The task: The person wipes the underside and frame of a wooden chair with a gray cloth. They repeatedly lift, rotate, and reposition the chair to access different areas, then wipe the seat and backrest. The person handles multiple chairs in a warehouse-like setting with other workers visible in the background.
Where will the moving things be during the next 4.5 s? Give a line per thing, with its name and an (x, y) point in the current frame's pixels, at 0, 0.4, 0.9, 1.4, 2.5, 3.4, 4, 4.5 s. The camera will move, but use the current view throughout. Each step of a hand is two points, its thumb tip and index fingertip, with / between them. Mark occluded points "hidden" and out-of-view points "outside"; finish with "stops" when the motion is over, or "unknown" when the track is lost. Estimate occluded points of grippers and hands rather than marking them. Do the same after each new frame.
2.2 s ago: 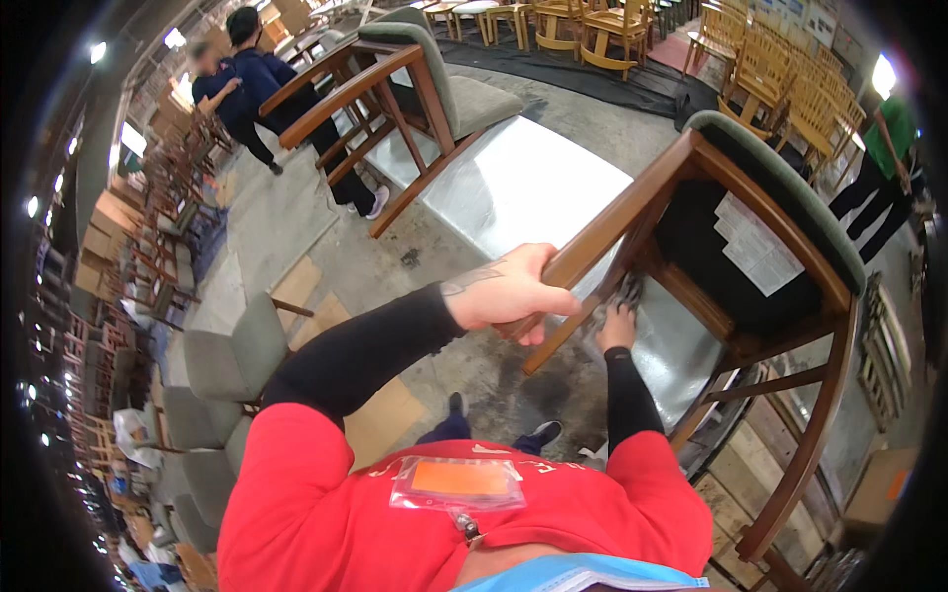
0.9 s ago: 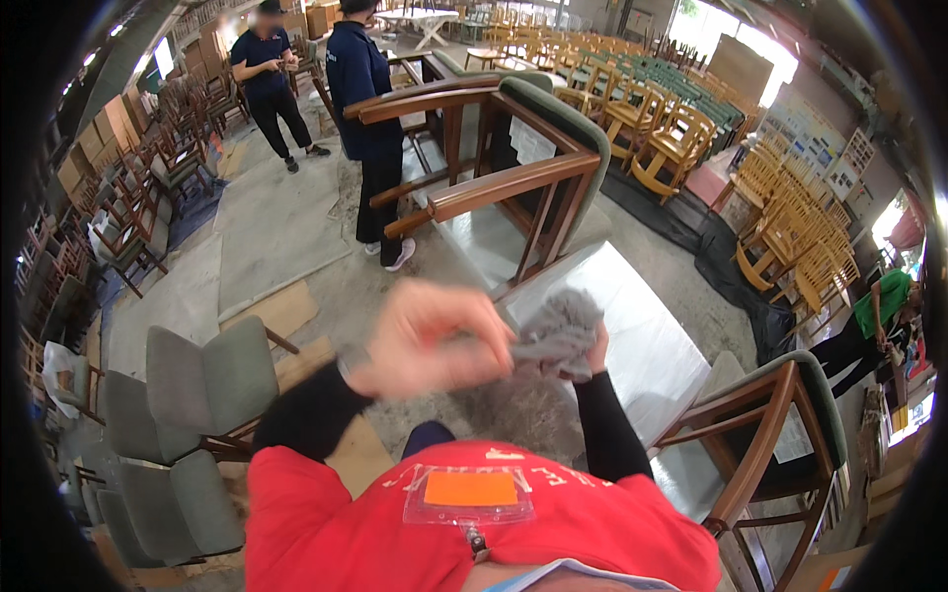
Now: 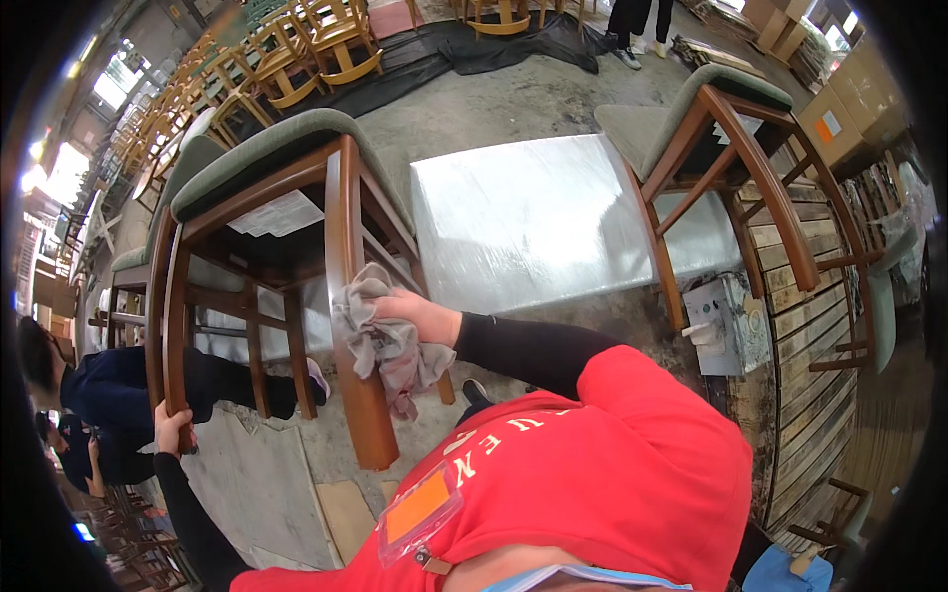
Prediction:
gray cloth: (382, 333) (578, 249) (739, 196) (627, 243) (641, 111) (632, 103) (468, 63) (649, 113)
wooden chair with green upholstery: (274, 237) (382, 199) (553, 147) (568, 147) (563, 143) (561, 137) (559, 137) (567, 131)
left hand: (188, 408)/(183, 398) (268, 437)/(261, 414) (441, 291)/(430, 291) (487, 276)/(473, 217) (525, 322)/(536, 325) (525, 351)/(516, 356) (530, 348)/(516, 353) (542, 336)/(528, 337)
right hand: (369, 302)/(338, 301) (583, 218)/(526, 210) (760, 176)/(710, 160) (654, 212)/(631, 199) (662, 96)/(677, 79) (645, 77)/(655, 60) (431, 92)/(444, 70) (655, 91)/(650, 85)

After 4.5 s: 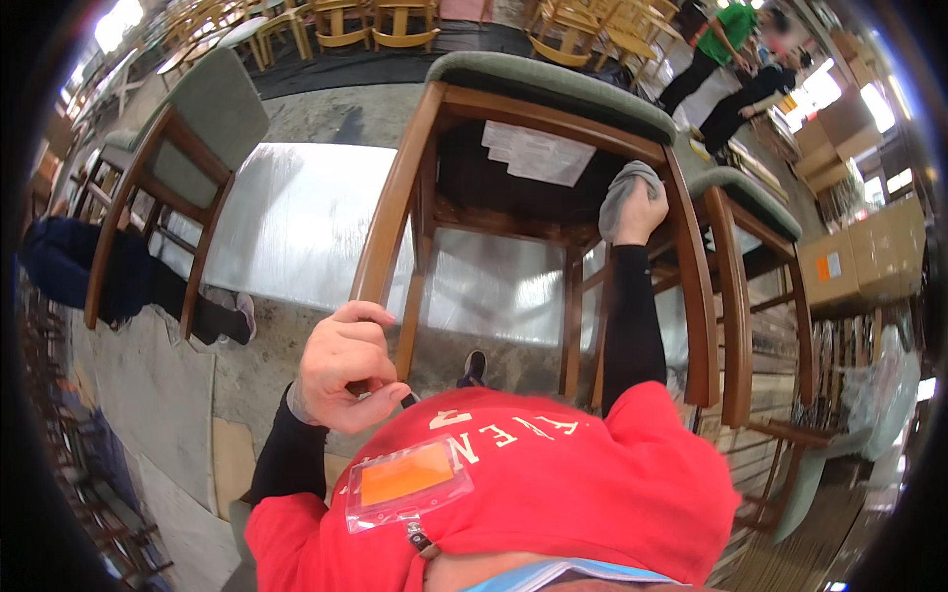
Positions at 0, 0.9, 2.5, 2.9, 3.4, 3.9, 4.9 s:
gray cloth: (625, 192) (371, 146) (413, 278) (423, 182) (413, 273) (419, 181) (640, 223)
left hand: (402, 388)/(386, 385) (332, 417)/(257, 320) (400, 342)/(421, 273) (434, 340)/(418, 275) (435, 334)/(416, 275) (423, 340)/(441, 269) (417, 338)/(419, 273)
right hand: (640, 172)/(638, 164) (369, 158)/(372, 133) (385, 266)/(395, 251) (354, 207)/(375, 169) (400, 298)/(399, 289) (367, 193)/(376, 163) (628, 211)/(635, 206)

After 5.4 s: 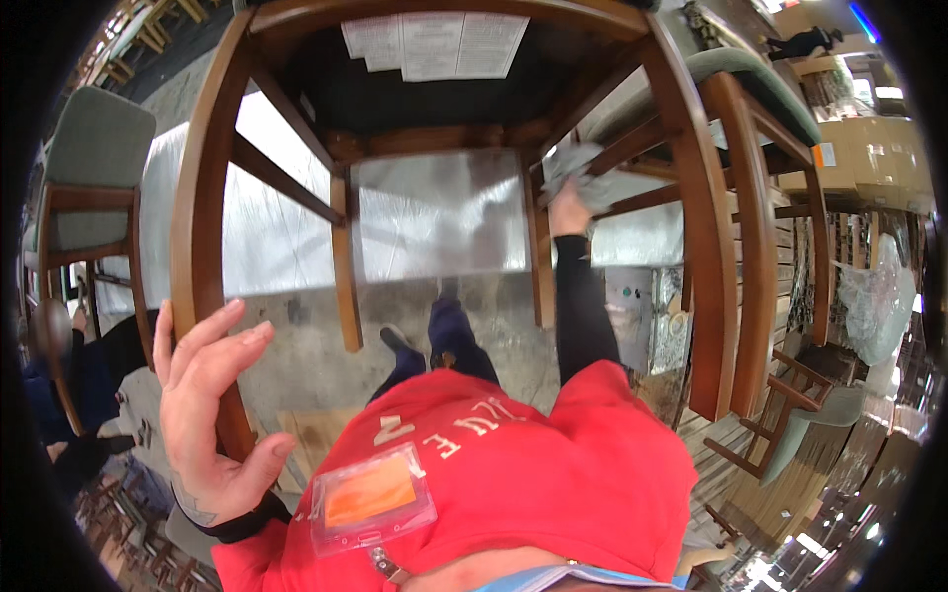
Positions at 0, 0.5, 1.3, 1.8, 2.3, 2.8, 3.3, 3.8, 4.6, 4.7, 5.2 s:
gray cloth: (570, 170) (527, 204) (515, 354) (439, 159) (555, 66) (554, 67) (563, 76) outside (305, 80) (303, 119) (290, 126)
left hand: (303, 444)/(249, 351) (280, 458)/(225, 362) (356, 435)/(351, 372) (430, 329)/(412, 232) (236, 285)/(212, 196) (235, 296)/(209, 201) (239, 284)/(222, 191) (237, 274)/(203, 163) (232, 281)/(208, 176) (235, 279)/(214, 175) (227, 299)/(209, 192)
right hand: (568, 183)/(584, 172) (524, 203)/(529, 200) (521, 350)/(530, 328) (365, 274)/(472, 195) (531, 83)/(576, 80) (558, 85)/(594, 94) (544, 93)/(581, 95) (334, 22)/(367, 3) (284, 124)/(277, 105) (299, 143)/(290, 130) (288, 153)/(281, 155)

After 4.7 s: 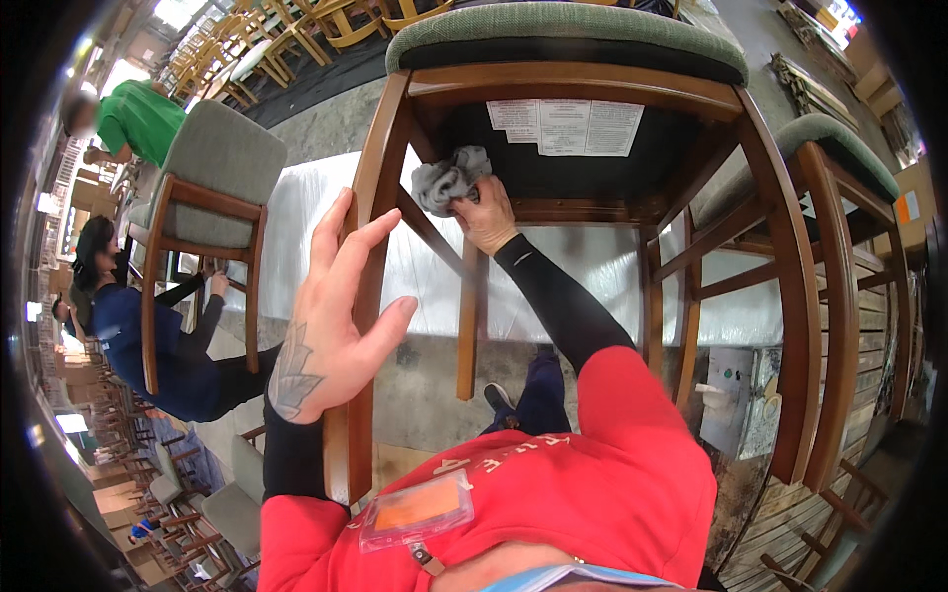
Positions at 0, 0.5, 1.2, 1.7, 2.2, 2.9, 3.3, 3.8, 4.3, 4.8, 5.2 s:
gray cloth: (449, 178) (435, 182) (561, 229) (496, 214) (482, 213) (466, 207) (478, 213) (486, 216) (475, 229) (550, 231) (619, 225)
left hand: (395, 302)/(391, 213) (385, 316)/(383, 226) (399, 318)/(377, 225) (394, 312)/(371, 221) (388, 313)/(359, 221) (386, 316)/(366, 217) (397, 328)/(391, 214) (382, 327)/(371, 229) (369, 333)/(360, 231) (362, 319)/(356, 232) (364, 301)/(357, 227)
right hand: (443, 198)/(437, 186) (431, 206)/(425, 206) (569, 247)/(567, 237) (503, 234)/(510, 213) (492, 225)/(509, 210) (466, 228)/(472, 201) (485, 234)/(471, 220) (483, 235)/(480, 221) (477, 235)/(468, 223) (561, 229)/(568, 210) (627, 231)/(644, 215)

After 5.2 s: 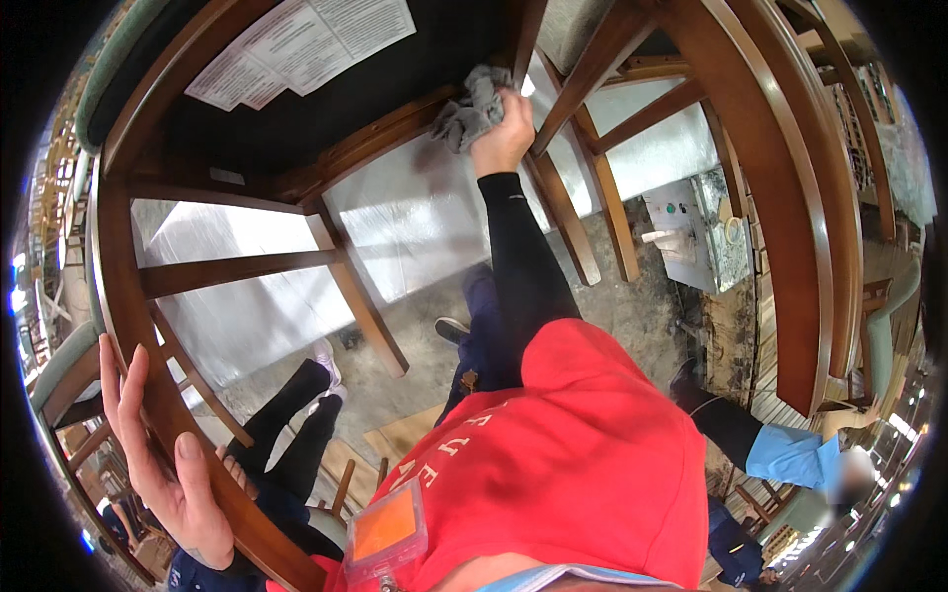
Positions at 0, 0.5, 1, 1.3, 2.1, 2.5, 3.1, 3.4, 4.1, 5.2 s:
gray cloth: (471, 110) (511, 96) (508, 87) outside outside outside (150, 170) (148, 180) (149, 201) (202, 203)
left hand: (174, 434)/(132, 351) (171, 430)/(131, 345) (177, 428)/(132, 344) (188, 430)/(136, 343) (190, 432)/(137, 344) (194, 441)/(139, 351) (201, 445)/(142, 349) (201, 436)/(145, 341) (199, 432)/(145, 338) (186, 433)/(129, 341)
right hand: (485, 112)/(497, 85) (476, 111)/(489, 86) (486, 102)/(506, 81) outside outside outside (197, 170)/(198, 150) (189, 168)/(193, 150) (199, 196)/(188, 173) (297, 202)/(272, 187)

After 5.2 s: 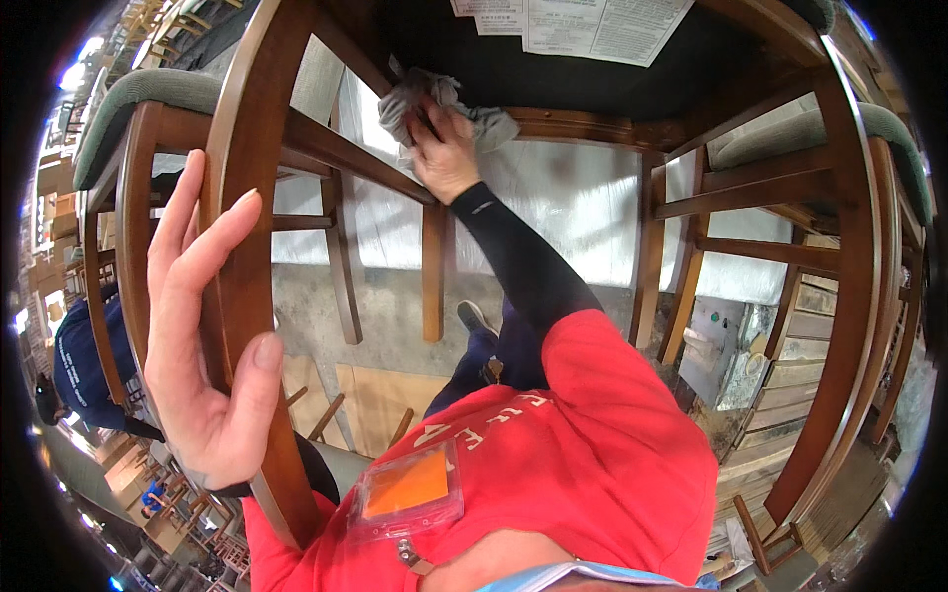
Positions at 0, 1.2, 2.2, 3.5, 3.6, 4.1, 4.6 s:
gray cloth: (422, 107) (432, 278) (510, 198) (504, 209) stops
wooden chair with green upholstery: (822, 207) (822, 207) (822, 207) (838, 248) (813, 203) (773, 188) (804, 229)
left hand: (269, 342)/(239, 199) (244, 330)/(231, 204) (244, 150)/(253, 87) (831, 467)/(832, 460) (819, 461)/(817, 448) (692, 174)/(680, 179) (756, 192)/(750, 188)
right hand: (427, 144)/(413, 118) (433, 292)/(418, 274) (581, 287)/(577, 254) (908, 283)/(883, 253) (904, 262)/(879, 232) (900, 252)/(891, 240) (915, 332)/(905, 323)

